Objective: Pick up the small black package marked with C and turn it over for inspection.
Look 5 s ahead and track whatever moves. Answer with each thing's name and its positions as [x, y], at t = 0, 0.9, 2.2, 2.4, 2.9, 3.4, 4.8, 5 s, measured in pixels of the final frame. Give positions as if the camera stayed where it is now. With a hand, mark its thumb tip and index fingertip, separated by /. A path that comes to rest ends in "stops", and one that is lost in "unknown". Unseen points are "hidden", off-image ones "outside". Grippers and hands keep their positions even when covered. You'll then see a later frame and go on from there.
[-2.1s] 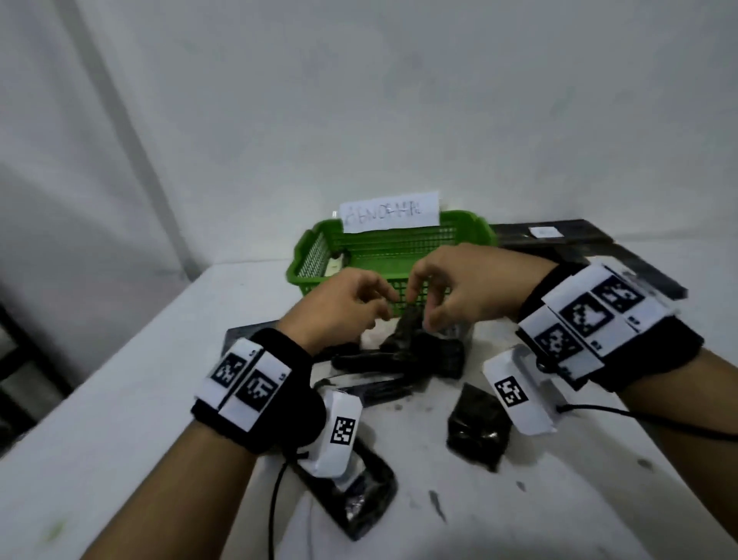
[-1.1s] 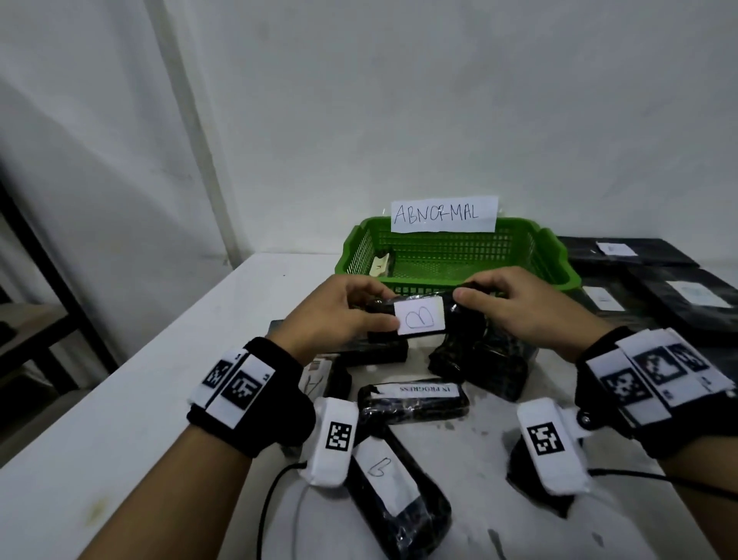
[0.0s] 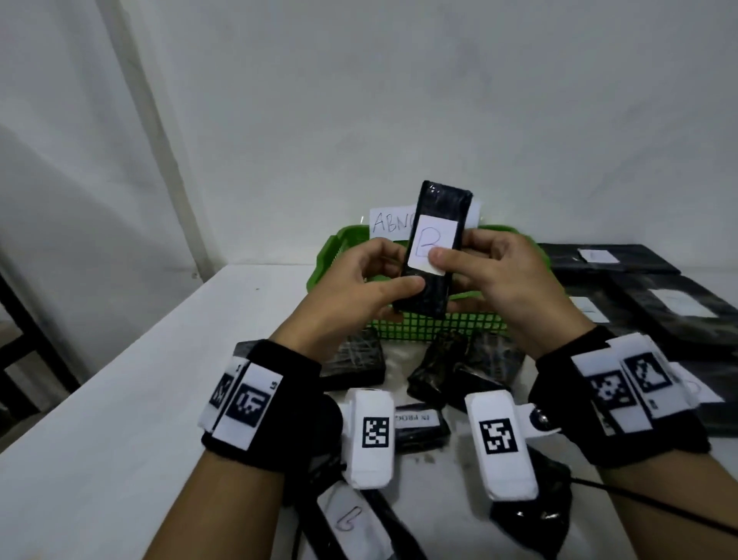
slim black package labeled B: [435, 247] [454, 238] [477, 234] [473, 244] [467, 256] [477, 281] [452, 257] [449, 255]
left hand: [419, 281]/[414, 266] [494, 269]/[451, 232] [477, 281]/[449, 260] [472, 275]/[468, 264] [444, 229]/[475, 260] [476, 244]/[485, 267] [433, 279]/[442, 226] [431, 265]/[443, 218]
right hand: [432, 250]/[430, 240] [470, 226]/[450, 230] [487, 230]/[481, 206] [478, 237]/[480, 217] [474, 228]/[462, 244] [469, 296]/[451, 225] [466, 261]/[464, 234] [470, 226]/[454, 206]

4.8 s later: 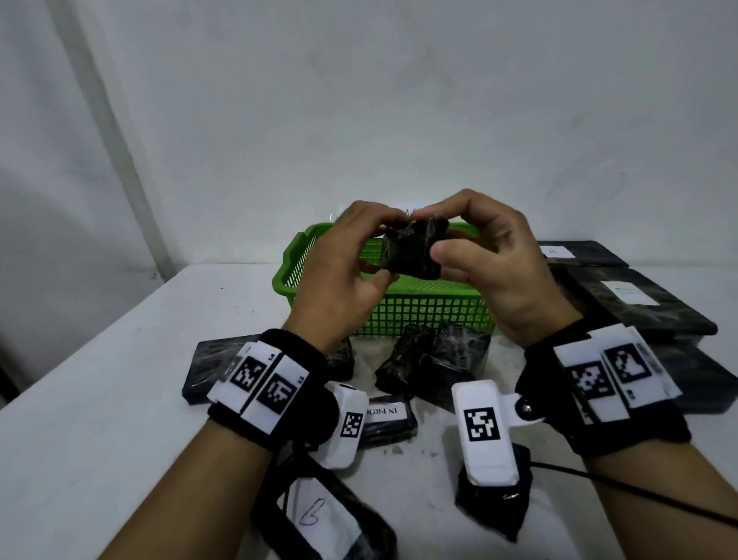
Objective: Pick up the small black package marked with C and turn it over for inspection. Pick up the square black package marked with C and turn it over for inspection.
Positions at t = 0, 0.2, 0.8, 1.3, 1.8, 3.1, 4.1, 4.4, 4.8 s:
slim black package labeled B: [414, 247] [412, 245] [434, 256] [417, 247] [411, 265] outside outside outside outside
small black package labeled C: [494, 498] [494, 498] [494, 498] [494, 498] [494, 498] [494, 498] [494, 498] [492, 493] [484, 375]
left hand: [398, 271]/[404, 218] [394, 257]/[404, 209] [424, 268]/[425, 251] [412, 284]/[404, 232] [385, 276]/[401, 229] [656, 385]/[693, 362] [518, 368]/[499, 355] [490, 496]/[474, 432] [457, 388]/[461, 352]
right hand: [427, 250]/[424, 223] [428, 215]/[415, 197] [435, 240]/[445, 206] [417, 236]/[417, 220] [434, 221]/[408, 251] outside [508, 337]/[533, 346] [488, 441]/[504, 446] [487, 346]/[473, 344]

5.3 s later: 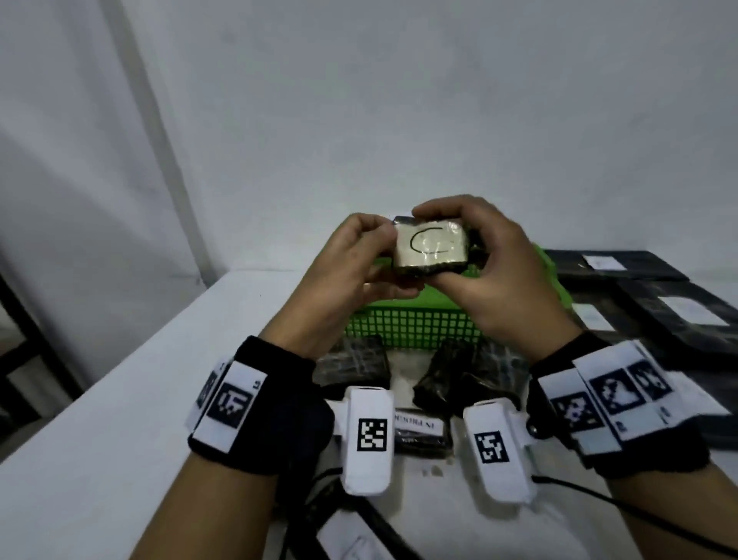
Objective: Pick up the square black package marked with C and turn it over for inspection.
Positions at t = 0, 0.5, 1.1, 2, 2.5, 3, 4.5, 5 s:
small black package labeled C: [431, 245] [435, 218] [454, 254] [456, 250] [475, 250] [475, 245] [465, 249] [485, 262]
left hand: [390, 227]/[399, 230] [422, 228]/[410, 192] [441, 256]/[437, 226] [451, 267]/[438, 232] [448, 254]/[452, 214] [457, 243]/[456, 219] [453, 241]/[454, 250] [482, 292]/[465, 240]
right hand: [420, 276]/[417, 216] [451, 218]/[458, 184] [453, 255]/[460, 230] [457, 258]/[457, 220] [468, 262]/[475, 222] [473, 241]/[483, 221] [460, 270]/[463, 227] [486, 261]/[482, 217]

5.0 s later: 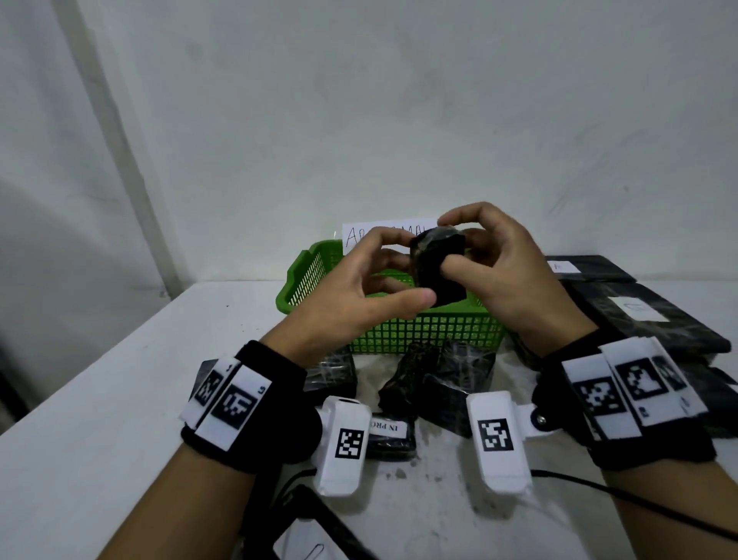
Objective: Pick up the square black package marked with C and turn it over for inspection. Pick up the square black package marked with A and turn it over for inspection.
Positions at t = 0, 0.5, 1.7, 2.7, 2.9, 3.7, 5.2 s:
small black package labeled C: [438, 264] [423, 262] [419, 259] [372, 219] [356, 231] [359, 277] hidden
square black package labeled A: [458, 381] [458, 381] [458, 381] [458, 381] [458, 381] [458, 381] [462, 320]
left hand: [435, 293]/[421, 244] [418, 299]/[411, 244] [419, 289]/[413, 242] [340, 209]/[343, 207] [303, 199]/[308, 204] [312, 219]/[326, 227] [420, 268]/[405, 268]
right hand: [440, 263]/[437, 222] [432, 254]/[424, 225] [427, 249]/[422, 230] [376, 247]/[382, 214] [361, 243]/[363, 223] [363, 280]/[365, 269] [461, 296]/[475, 316]

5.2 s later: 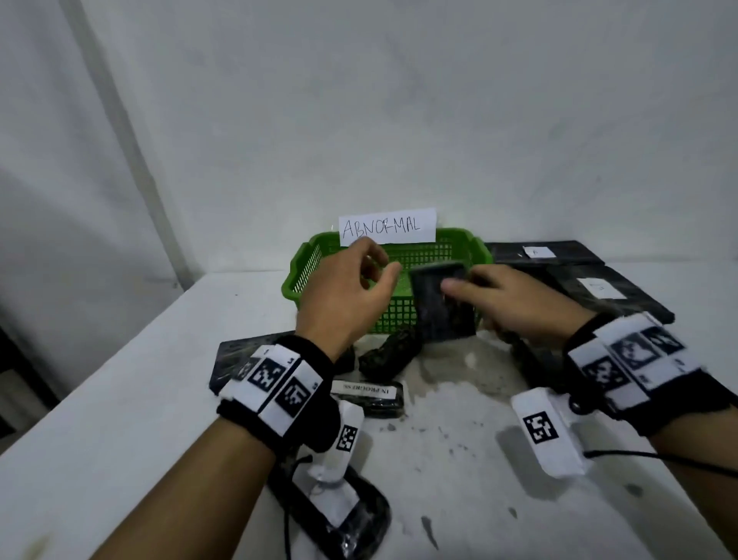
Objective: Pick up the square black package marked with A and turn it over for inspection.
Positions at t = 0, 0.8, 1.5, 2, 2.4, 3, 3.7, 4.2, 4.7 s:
square black package labeled A: [442, 301] [420, 246] [422, 258] [422, 252] [425, 264] [425, 269] [423, 267] [430, 257] [428, 266]
left hand: [402, 259]/[390, 259] [387, 244]/[381, 217] [401, 263]/[395, 241] [401, 251]/[401, 243] [415, 275]/[404, 225] [401, 267]/[401, 247] [403, 269]/[398, 232] [397, 251]/[401, 231] [400, 296]/[397, 239]
right hand: [438, 281]/[450, 297] [419, 252]/[409, 247] [423, 256]/[416, 247] [418, 248]/[417, 246] [433, 246]/[417, 251] [423, 248]/[431, 235] [419, 268]/[430, 233] [435, 260]/[436, 238] [426, 269]/[429, 232]

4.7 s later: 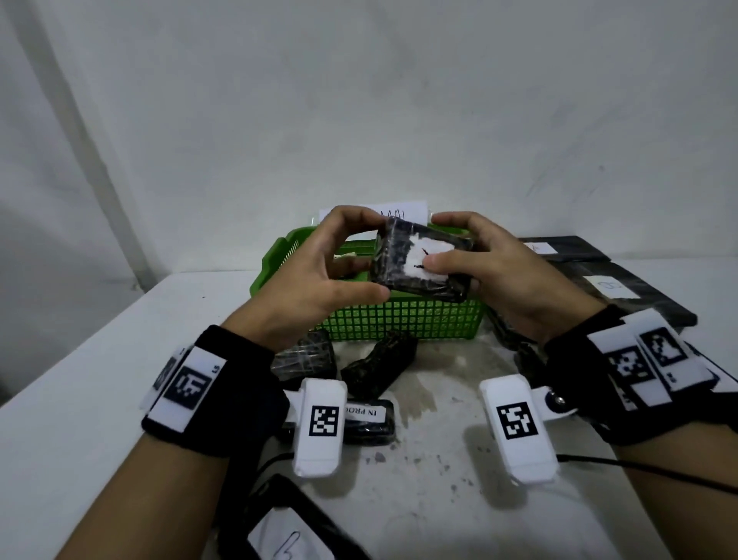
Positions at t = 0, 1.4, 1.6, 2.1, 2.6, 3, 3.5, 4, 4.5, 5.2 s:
square black package labeled A: [422, 261] [409, 256] [410, 250] [388, 265] [398, 258] [411, 260] [397, 254] [397, 275] [421, 249] [417, 266]
left hand: [390, 297]/[385, 227] [388, 258]/[388, 240] [378, 231]/[384, 224] [380, 257]/[379, 225] [376, 230]/[383, 238] [386, 248]/[380, 228] [387, 249]/[374, 214] [383, 273]/[374, 216] [376, 267]/[388, 208] [391, 289]/[392, 230]
right hand: [422, 264]/[423, 220] [392, 286]/[412, 212] [396, 298]/[413, 205] [391, 284]/[406, 197] [398, 282]/[405, 222] [407, 270]/[422, 218] [399, 244]/[406, 208] [402, 254]/[417, 207] [412, 251]/[419, 224] [412, 262]/[416, 222]

